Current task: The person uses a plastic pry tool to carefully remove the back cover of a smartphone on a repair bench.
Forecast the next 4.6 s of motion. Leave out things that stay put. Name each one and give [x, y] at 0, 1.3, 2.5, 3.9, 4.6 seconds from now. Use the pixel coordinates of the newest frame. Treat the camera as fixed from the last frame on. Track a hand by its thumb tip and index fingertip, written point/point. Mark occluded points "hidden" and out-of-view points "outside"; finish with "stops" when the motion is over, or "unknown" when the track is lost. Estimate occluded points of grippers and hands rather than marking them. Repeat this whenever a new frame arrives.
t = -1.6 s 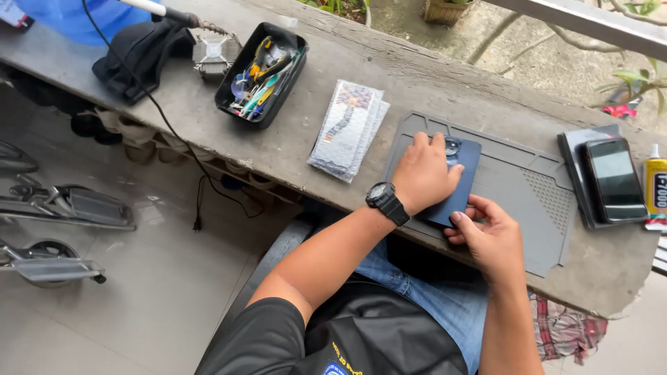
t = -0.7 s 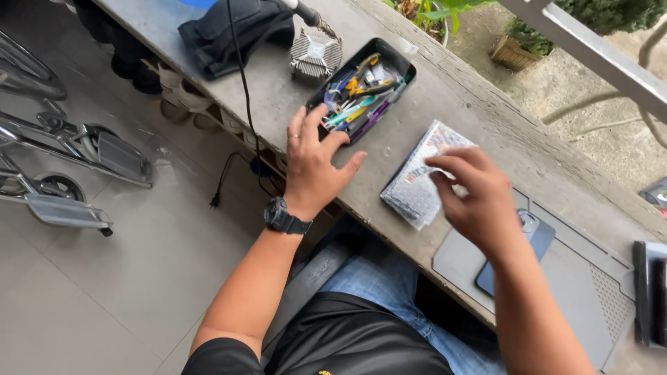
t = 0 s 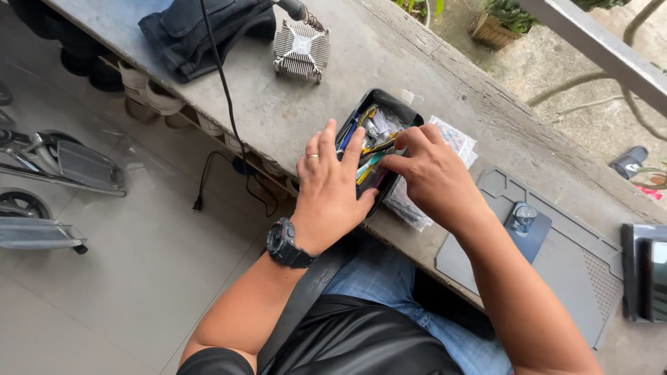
dark blue smartphone: [524, 237] [524, 237] [529, 251] [526, 236] [518, 250]
black plastic tool box: [375, 144] [379, 139] [392, 159] stops
purple-handled pry tool: hidden [459, 187] [610, 279] [643, 330] [594, 304]
left hand: [368, 194]/[358, 130] [369, 186]/[363, 178] [523, 265]/[529, 237] [565, 274]/[566, 266] [532, 234]/[525, 197]
right hand: [412, 159]/[385, 167] [429, 180]/[420, 178] [601, 278]/[610, 271] [634, 302]/[628, 295] [590, 286]/[583, 270]

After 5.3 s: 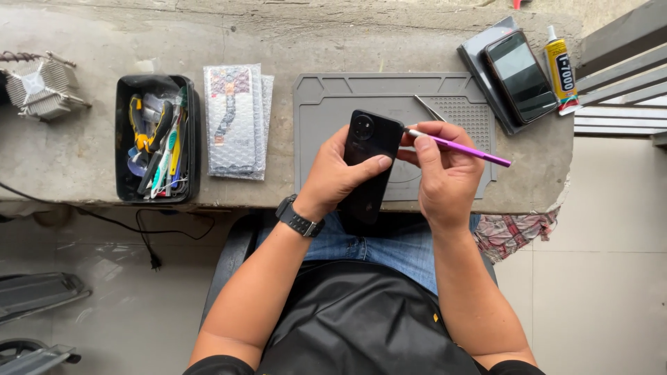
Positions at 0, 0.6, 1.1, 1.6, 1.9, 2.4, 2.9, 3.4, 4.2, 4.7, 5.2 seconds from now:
purple-handled pry tool: [459, 147] [447, 142] [443, 137] [443, 134] [434, 133] [441, 132] [440, 131] [437, 134] [448, 129] [456, 128] [421, 145]
left hand: [395, 156]/[381, 136] [380, 142]/[372, 138] [373, 141]/[371, 139] [375, 147]/[371, 143] [378, 151]/[373, 145] [373, 143]/[370, 139] [374, 145]/[368, 142] [372, 141]/[365, 140] [372, 138]/[365, 136] [377, 142]/[371, 134] [380, 153]/[377, 139]
right hand: [421, 135]/[419, 126] [409, 131]/[413, 128] [407, 131]/[409, 129] [407, 132]/[409, 130] [402, 135]/[405, 132] [403, 131]/[407, 129] [400, 131]/[404, 127] [402, 128]/[406, 125] [417, 121]/[417, 120] [422, 115]/[417, 110] [400, 118]/[399, 117]

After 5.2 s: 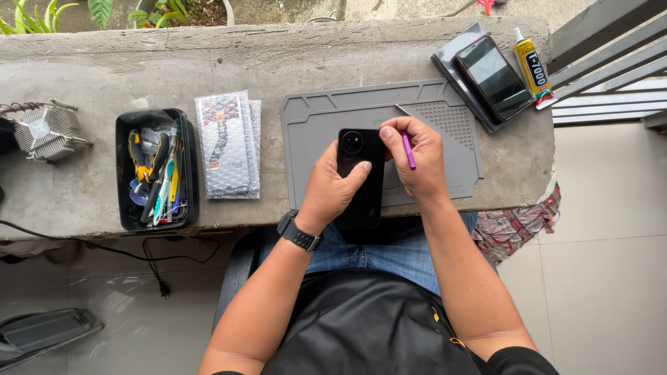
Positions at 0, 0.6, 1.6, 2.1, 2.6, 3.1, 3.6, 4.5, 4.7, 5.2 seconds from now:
dark blue smartphone: [361, 178] [353, 175] [345, 163] [348, 160] [348, 160] [349, 158] [351, 156] [347, 163] stops
purple-handled pry tool: [407, 149] [438, 149] [425, 157] [434, 157] [420, 144] [418, 137] [438, 133] [415, 130] [415, 135] [414, 139]
left hand: [368, 160]/[364, 148] [350, 148]/[351, 150] [343, 146]/[320, 124] [391, 145]/[390, 146] [343, 132]/[348, 152] [364, 159]/[317, 123] [364, 150]/[334, 134] [360, 146]/[339, 140] stops
right hand: [384, 126]/[384, 125] [421, 111]/[400, 113] [395, 146]/[401, 137] [401, 157]/[404, 144] [390, 146]/[392, 138] [391, 136]/[391, 142] [415, 128]/[412, 128] [379, 136]/[385, 131] [379, 142]/[383, 138] [379, 146]/[384, 140]

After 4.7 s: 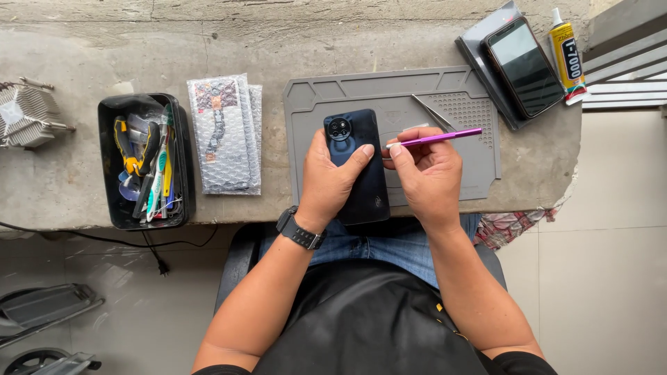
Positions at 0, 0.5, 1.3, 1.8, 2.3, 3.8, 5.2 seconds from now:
purple-handled pry tool: [435, 139] [434, 142] [424, 144] [429, 140] [426, 141] [424, 141] [419, 136]
right hand: [394, 143]/[399, 139] [394, 147]/[400, 141] [392, 148]/[395, 143] [391, 146]/[395, 139] [388, 147]/[393, 139] [384, 141]/[393, 134] [380, 134]/[387, 126]

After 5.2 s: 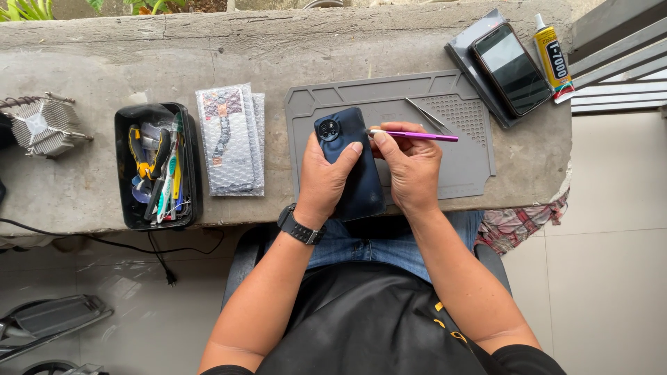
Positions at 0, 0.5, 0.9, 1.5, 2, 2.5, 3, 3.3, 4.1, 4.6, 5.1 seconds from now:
purple-handled pry tool: [413, 134] [409, 151] [407, 160] [412, 151] [409, 147] [407, 143] [406, 140] [406, 138] [406, 132] stops
left hand: [356, 139]/[340, 134] [336, 135]/[343, 133] [339, 138]/[344, 135] [344, 134]/[342, 139] [346, 134]/[343, 141] [348, 133]/[343, 140] stops
right hand: [375, 133]/[383, 126] [368, 144]/[375, 136] [371, 147]/[376, 141] [375, 140]/[381, 135] [373, 136]/[379, 129] [373, 129]/[379, 122] [371, 126]/[378, 119] [371, 123]/[378, 115] stops

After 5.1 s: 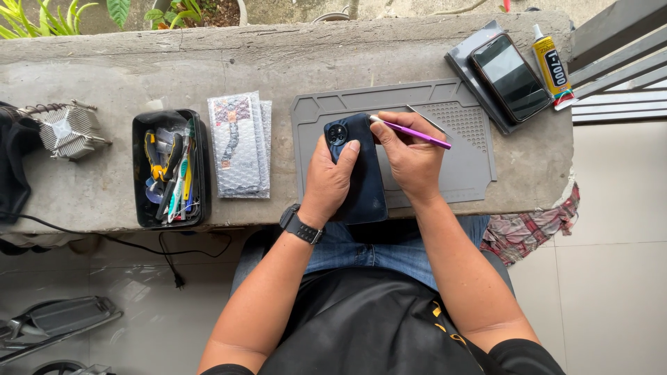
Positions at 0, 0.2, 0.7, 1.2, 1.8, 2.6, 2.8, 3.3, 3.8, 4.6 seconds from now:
dark blue smartphone: [357, 168] [358, 168] [359, 171] [352, 153] [341, 130] [332, 133] [328, 131] [313, 112] [322, 111] [333, 124]
purple-handled pry tool: [411, 132] [412, 131] [415, 139] [430, 149] [408, 141] [390, 142] [389, 143] [369, 53] [329, 11] [365, 37]
left hand: [355, 136]/[350, 141] [355, 137]/[350, 141] [356, 141]/[353, 139] [360, 135]/[353, 113] [348, 119]/[328, 73] [332, 116]/[314, 72] [328, 110]/[314, 71] [287, 63]/[286, 54] [304, 60]/[311, 52] [343, 60]/[328, 72]
right hand: [372, 121]/[379, 114] [373, 121]/[380, 112] [375, 128]/[382, 120] [386, 138]/[395, 128] [363, 130]/[371, 117] [346, 130]/[352, 117] [343, 131]/[348, 119] [339, 86]/[338, 75] [307, 49]/[303, 33] [343, 74]/[335, 66]

